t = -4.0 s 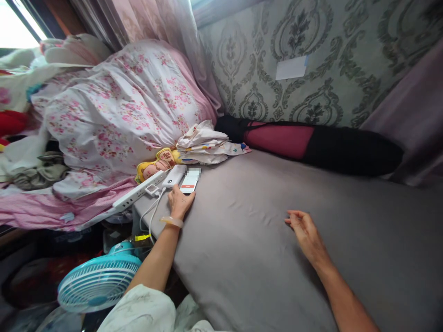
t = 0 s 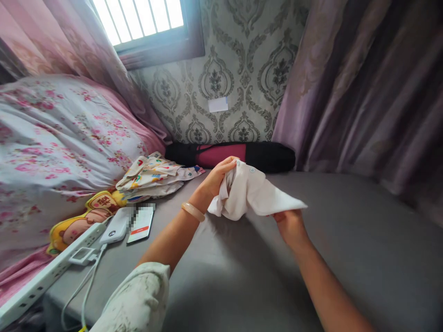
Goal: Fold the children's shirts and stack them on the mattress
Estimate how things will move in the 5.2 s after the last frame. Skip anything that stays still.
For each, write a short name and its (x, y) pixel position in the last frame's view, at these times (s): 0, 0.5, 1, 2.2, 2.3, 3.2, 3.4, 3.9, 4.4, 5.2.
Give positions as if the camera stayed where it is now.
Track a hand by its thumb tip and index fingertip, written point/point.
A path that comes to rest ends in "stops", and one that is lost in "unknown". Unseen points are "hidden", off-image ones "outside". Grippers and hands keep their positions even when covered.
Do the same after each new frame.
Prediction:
white long-sleeved children's shirt: (244, 191) (276, 200) (278, 232) (283, 225) (283, 225) (272, 222) (268, 221) (261, 213) (263, 197) (262, 173)
left hand: (238, 162)/(238, 163) (270, 177)/(269, 178) (278, 207)/(277, 209) (255, 227)/(260, 219) (254, 221)/(257, 215) (253, 198)/(253, 196) (248, 192)/(247, 191) (230, 184)/(227, 183) (222, 147)/(219, 147) unknown
right hand: (277, 201)/(272, 201) (398, 199)/(397, 197) (284, 206)/(280, 201) (299, 197)/(300, 201) (299, 198)/(299, 201) (293, 208)/(290, 206) (295, 217)/(290, 213) (301, 216)/(295, 207) (313, 156)/(319, 158) (308, 133)/(312, 138)

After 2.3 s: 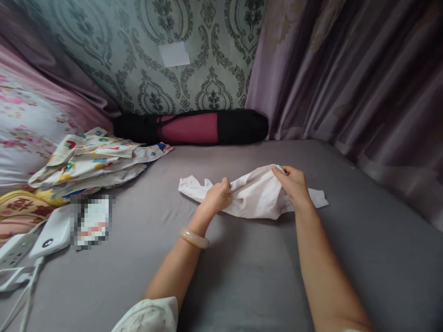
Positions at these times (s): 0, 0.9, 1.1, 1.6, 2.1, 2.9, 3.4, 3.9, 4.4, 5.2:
white long-sleeved children's shirt: (256, 195) (246, 194) (242, 196) (231, 198) (231, 192) (230, 152) (229, 156) (221, 159) (228, 160) (211, 297)
left hand: (229, 196)/(232, 190) (226, 173)/(227, 171) (220, 168)/(219, 167) (190, 163)/(189, 162) (166, 108)/(164, 108) unknown
right hand: (272, 167)/(272, 170) (266, 179)/(263, 177) (267, 188)/(263, 184) (275, 190)/(268, 180) (295, 112)/(299, 117) (289, 80)/(291, 92) (284, 75)/(287, 89) (278, 87)/(278, 99) (271, 88)/(277, 101) (317, 125)/(294, 135)

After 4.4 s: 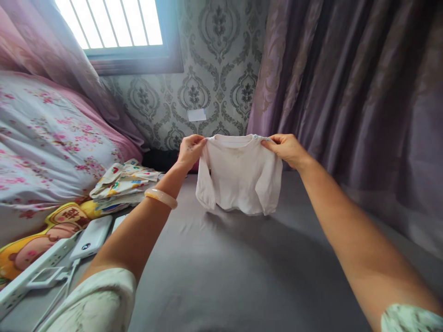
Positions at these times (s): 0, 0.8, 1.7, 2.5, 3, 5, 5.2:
white long-sleeved children's shirt: (237, 174) (236, 227) (231, 231) (233, 222) stops
left hand: (207, 140)/(207, 142) (188, 153)/(191, 146) (212, 189)/(211, 189) (200, 202)/(194, 196) (195, 235)/(189, 227) (169, 181)/(161, 172) (184, 177)/(183, 174)
right hand: (257, 140)/(262, 145) (272, 155)/(269, 160) (247, 192)/(249, 192) (273, 186)/(275, 202) (281, 217)/(286, 215) (356, 181)/(355, 178) unknown

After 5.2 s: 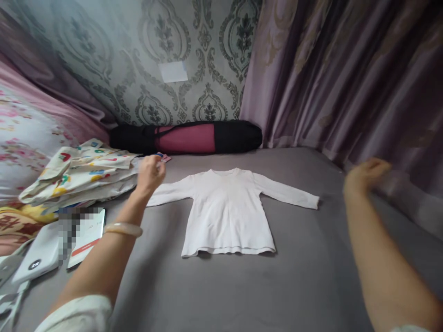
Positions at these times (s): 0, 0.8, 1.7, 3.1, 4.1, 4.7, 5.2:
white long-sleeved children's shirt: (228, 210) (228, 211) (234, 209) (235, 207) (232, 202) (225, 206) (227, 207)
left hand: (163, 163)/(162, 158) (209, 169)/(210, 171) (239, 177)/(242, 175) (237, 184)/(237, 171) (140, 193)/(136, 193) (178, 230)/(172, 239) (191, 242)/(181, 250)

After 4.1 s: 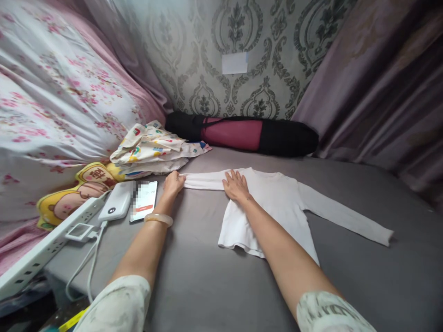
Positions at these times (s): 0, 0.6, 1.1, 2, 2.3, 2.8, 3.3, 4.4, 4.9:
left hand: (184, 177)/(180, 176) (216, 221)/(209, 228) (227, 237)/(216, 241) (225, 232)/(225, 225) (223, 237)/(223, 233) (223, 202)/(223, 200) (222, 192)/(223, 193) (247, 213)/(248, 203) (240, 230)/(240, 211)
right hand: (224, 181)/(226, 174) (304, 218)/(299, 219) (311, 257)/(313, 261) (316, 258)/(306, 248) (318, 268)/(307, 255) (266, 215)/(258, 216) (231, 209)/(236, 195) (267, 216)/(264, 205) (278, 264)/(268, 238)

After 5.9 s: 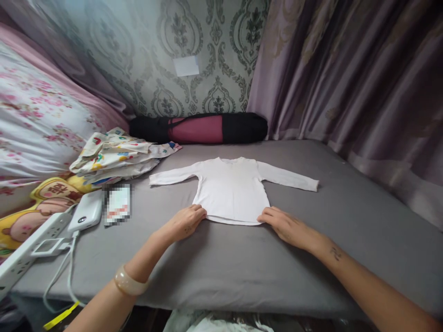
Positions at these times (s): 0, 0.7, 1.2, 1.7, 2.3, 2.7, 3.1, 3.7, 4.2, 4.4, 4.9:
left hand: (205, 215)/(205, 222) (200, 175)/(197, 182) unknown
right hand: (274, 224)/(258, 226) (212, 183)/(206, 179) (200, 189)/(202, 178) (207, 223)/(199, 211) (271, 181)/(265, 178) (270, 178)/(267, 180) (267, 177)/(264, 177) (242, 205)/(240, 192) (259, 232)/(247, 222) (290, 185)/(280, 197) (311, 184)/(313, 181)

